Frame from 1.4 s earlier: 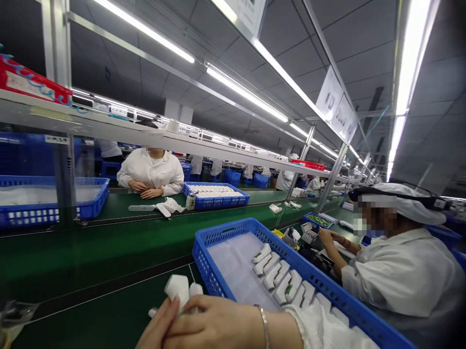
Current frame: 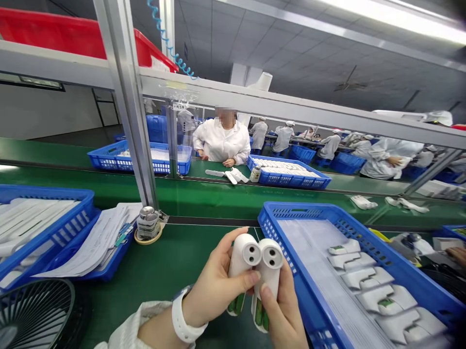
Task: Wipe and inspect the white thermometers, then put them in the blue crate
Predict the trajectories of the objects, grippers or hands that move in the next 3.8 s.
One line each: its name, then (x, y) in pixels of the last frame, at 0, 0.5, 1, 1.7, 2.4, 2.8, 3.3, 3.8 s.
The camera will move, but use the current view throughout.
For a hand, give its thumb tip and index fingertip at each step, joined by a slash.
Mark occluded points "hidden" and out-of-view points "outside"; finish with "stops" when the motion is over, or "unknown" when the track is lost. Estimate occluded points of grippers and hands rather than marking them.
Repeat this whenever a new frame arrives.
white thermometer: (241, 272) (243, 272) (244, 271) (246, 269) (247, 272) (245, 276) (253, 278) (253, 281)
white thermometer: (267, 281) (272, 280) (274, 279) (270, 277) (278, 286) (277, 283) (279, 282) (281, 286)
left hand: (259, 270)/(245, 229) (240, 236)/(246, 228) (240, 237)/(247, 227) (247, 244)/(246, 225) (247, 244)/(250, 234) (255, 252)/(256, 245) (239, 236)/(265, 247) (244, 242)/(269, 248)
right hand: (267, 278)/(269, 253) (279, 266)/(262, 260) (286, 264)/(265, 255) (274, 273)/(268, 253) (290, 277)/(277, 256) (289, 277)/(284, 254) (306, 275)/(285, 250) (304, 279)/(285, 255)

